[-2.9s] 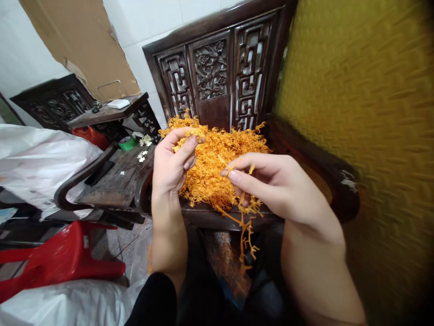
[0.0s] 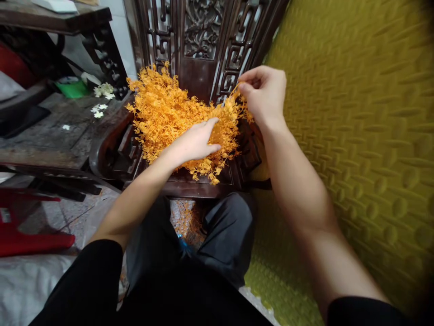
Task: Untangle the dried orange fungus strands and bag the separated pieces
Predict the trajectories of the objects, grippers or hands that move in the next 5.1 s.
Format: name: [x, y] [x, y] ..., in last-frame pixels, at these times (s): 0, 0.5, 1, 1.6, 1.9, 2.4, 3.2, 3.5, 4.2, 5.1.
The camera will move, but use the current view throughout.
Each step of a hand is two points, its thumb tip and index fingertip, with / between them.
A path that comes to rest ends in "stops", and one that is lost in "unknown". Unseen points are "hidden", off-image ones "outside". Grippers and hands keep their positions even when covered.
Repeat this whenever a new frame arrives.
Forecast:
branching orange fungus sprig: [235, 110] [215, 99] [194, 87] [199, 55] [211, 44] [234, 23] [209, 58] [189, 66] [227, 82] [212, 121]
left hand: [218, 148]/[221, 120] [203, 139]/[202, 119] [218, 99]/[218, 77] [206, 82]/[209, 79] [213, 65]/[211, 67] [230, 78]/[226, 76] [217, 71]/[210, 70] [205, 56]/[192, 71] [214, 91]/[210, 83] [200, 95]/[208, 93]

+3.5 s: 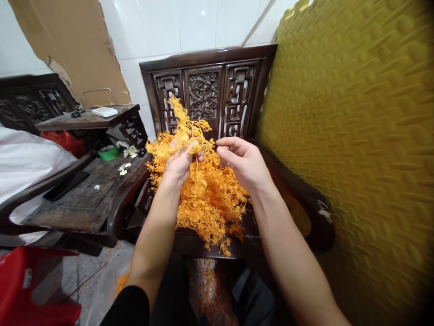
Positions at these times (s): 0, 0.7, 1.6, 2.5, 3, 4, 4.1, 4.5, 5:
branching orange fungus sprig: [193, 143] [228, 150] [221, 179] [225, 163] [222, 159] [233, 163] [228, 167] [228, 163] [219, 161]
left hand: [205, 135]/[196, 143] [217, 157]/[213, 151] [206, 157]/[213, 154] [205, 160]/[210, 159] [204, 152]/[208, 151] [214, 173]/[210, 154] [230, 181]/[221, 147] [231, 160]/[228, 148] [224, 155]/[217, 137]
right hand: [215, 151]/[216, 144] [228, 147]/[231, 134] [222, 155]/[215, 150] [244, 151]/[233, 146] [238, 147]/[233, 143] [249, 144]/[245, 147] [244, 144]/[239, 149] [245, 143]/[253, 125] [220, 154]/[222, 158]

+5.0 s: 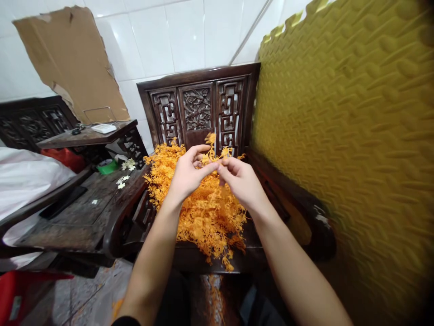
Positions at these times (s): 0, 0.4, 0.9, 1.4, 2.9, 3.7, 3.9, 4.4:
branching orange fungus sprig: [213, 172] [223, 203] [222, 222] [228, 222] [212, 184] [217, 177] [216, 180] [233, 177]
left hand: [217, 166]/[210, 149] [248, 198]/[241, 188] [224, 194]/[225, 170] [223, 194]/[221, 177] [213, 174]/[206, 169] [233, 185]/[218, 176] [231, 187]/[217, 171] [208, 180]/[207, 178]
right hand: [213, 166]/[216, 169] [230, 172]/[228, 182] [214, 181]/[220, 189] [213, 182]/[229, 197] [216, 182]/[215, 186] [224, 172]/[226, 182] [218, 175]/[220, 185] [241, 169]/[242, 171]

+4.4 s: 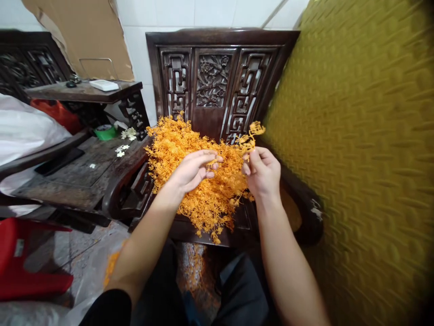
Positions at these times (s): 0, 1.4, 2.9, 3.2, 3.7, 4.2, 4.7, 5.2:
branching orange fungus sprig: [243, 158] [237, 157] [231, 178] [232, 173] [230, 163] [230, 180] [236, 179] [224, 172]
left hand: [216, 158]/[215, 155] [233, 164]/[225, 175] [241, 187]/[244, 151] [237, 179]/[235, 163] [229, 162]/[223, 171] [237, 170]/[226, 153] [240, 177]/[229, 189] [216, 148]/[218, 152]
right hand: [254, 151]/[253, 154] [234, 153]/[234, 160] [234, 165]/[235, 181] [240, 161]/[239, 177] [233, 159]/[233, 154] [230, 158]/[229, 164] [252, 147]/[246, 164] [224, 163]/[219, 163]

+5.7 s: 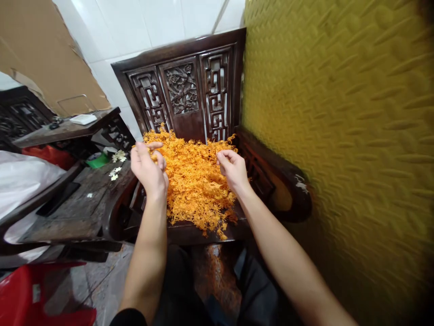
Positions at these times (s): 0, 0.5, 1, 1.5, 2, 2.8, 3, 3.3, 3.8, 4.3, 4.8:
branching orange fungus sprig: [218, 172] [226, 168] [210, 176] [226, 169] [233, 162] [231, 152] [246, 161] [240, 162] [242, 170] [237, 171] [233, 171]
small bunch of orange tufts: [154, 157] [167, 159] [178, 162] [189, 164] [220, 177] [210, 165] [206, 170] [201, 168] [189, 165] [195, 164] [190, 165]
left hand: [138, 138]/[150, 147] [218, 176]/[218, 170] [203, 166]/[204, 165] [203, 157]/[205, 159] [236, 178]/[227, 175] [220, 166]/[221, 164] [221, 168]/[217, 175] [218, 169]/[203, 177] [206, 161]/[203, 158] [210, 159]/[207, 159] [207, 161]/[199, 162]
right hand: [219, 152]/[218, 157] [236, 142]/[231, 141] [205, 171]/[208, 169] [227, 147]/[224, 155] [237, 146]/[235, 142] [234, 144]/[222, 146] [234, 144]/[224, 150] [222, 152]/[222, 156] [209, 162]/[211, 157] [208, 160]/[206, 159] [202, 166]/[208, 161]

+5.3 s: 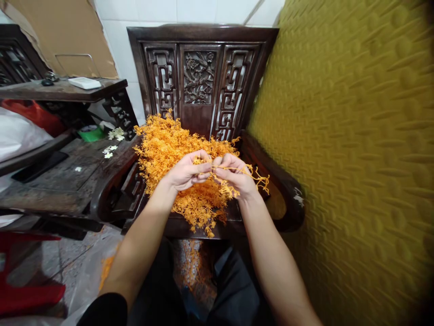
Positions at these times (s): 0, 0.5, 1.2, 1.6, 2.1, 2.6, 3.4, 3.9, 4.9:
branching orange fungus sprig: [237, 177] [240, 183] [241, 180] [243, 179] [245, 176] [247, 177] [245, 173] [237, 168] [253, 171]
small bunch of orange tufts: [198, 162] [197, 165] [197, 164] [194, 157] [205, 167] [204, 164] [200, 167] [208, 164] [207, 168]
left hand: [213, 166]/[205, 165] [202, 161]/[195, 165] [208, 156]/[201, 157] [206, 153]/[200, 147] [223, 169]/[219, 170] [216, 165]/[214, 164] [213, 154]/[206, 156] [228, 164]/[223, 158] [226, 171]/[212, 176]
right hand: [216, 171]/[224, 171] [233, 174]/[235, 173] [231, 162]/[236, 163] [225, 158]/[231, 160] [228, 153]/[233, 153] [214, 160]/[218, 158] [237, 149]/[234, 148] [239, 147]/[227, 138] [225, 149]/[222, 156]

